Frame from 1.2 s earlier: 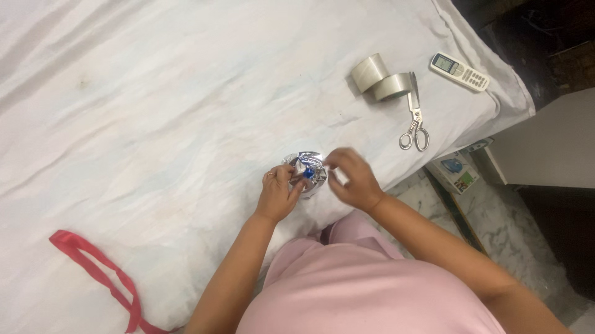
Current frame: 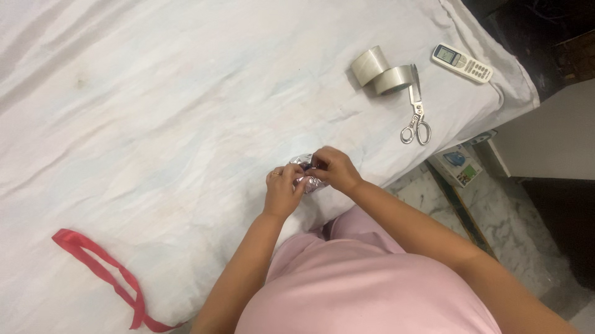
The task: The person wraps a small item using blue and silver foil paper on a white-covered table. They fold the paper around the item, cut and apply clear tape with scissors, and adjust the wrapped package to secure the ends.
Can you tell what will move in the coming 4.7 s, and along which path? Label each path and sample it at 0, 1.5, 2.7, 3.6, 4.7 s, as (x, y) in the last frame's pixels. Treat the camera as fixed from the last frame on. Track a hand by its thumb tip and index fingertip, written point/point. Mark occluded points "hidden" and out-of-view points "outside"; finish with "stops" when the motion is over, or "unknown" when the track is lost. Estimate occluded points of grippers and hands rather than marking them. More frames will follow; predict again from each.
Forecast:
silver foil-wrapped package: (306, 173) (306, 173) (297, 165) (300, 154) (289, 160)
left hand: (307, 179)/(299, 173) (309, 191)/(313, 181) (299, 181)/(305, 168) (286, 169)/(269, 154) (265, 164)/(256, 157)
right hand: (310, 173)/(317, 166) (306, 157)/(304, 155) (308, 158)/(303, 156) (310, 148)/(311, 138) (318, 152)/(320, 153)

